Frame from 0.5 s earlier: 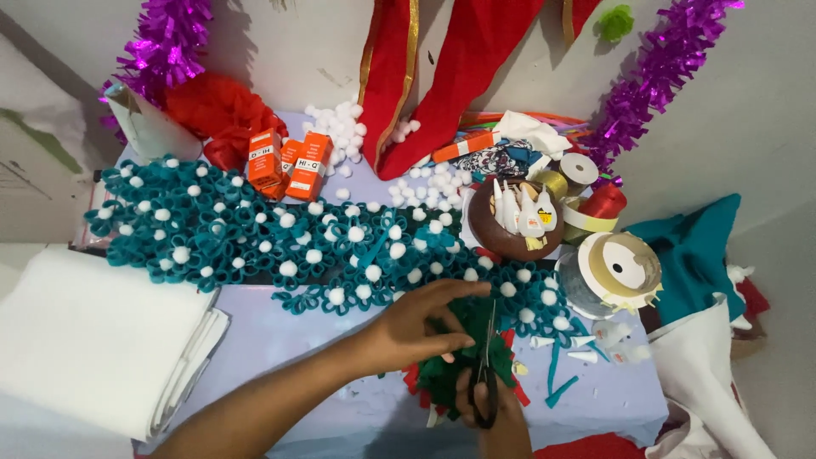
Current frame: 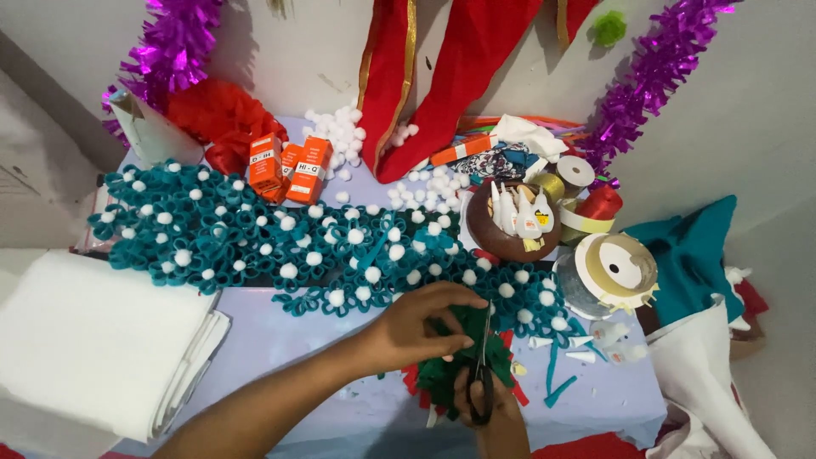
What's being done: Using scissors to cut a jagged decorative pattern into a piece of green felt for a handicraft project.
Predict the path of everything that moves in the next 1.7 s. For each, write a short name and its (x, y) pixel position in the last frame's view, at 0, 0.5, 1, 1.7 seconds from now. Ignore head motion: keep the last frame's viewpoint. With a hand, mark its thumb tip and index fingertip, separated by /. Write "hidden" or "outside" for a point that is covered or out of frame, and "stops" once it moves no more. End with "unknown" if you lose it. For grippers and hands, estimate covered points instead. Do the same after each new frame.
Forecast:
black-handled scissors: (482, 366) (488, 372) (492, 372) (540, 402)
green felt piece: (469, 329) (472, 337) (474, 337) (454, 339)
left hand: (467, 344)/(486, 307) (469, 348)/(491, 314) (467, 355)/(492, 317) (442, 329)/(461, 295)
right hand: (476, 371)/(458, 379) (481, 386)/(459, 386) (484, 383)/(471, 379) (566, 413)/(508, 432)

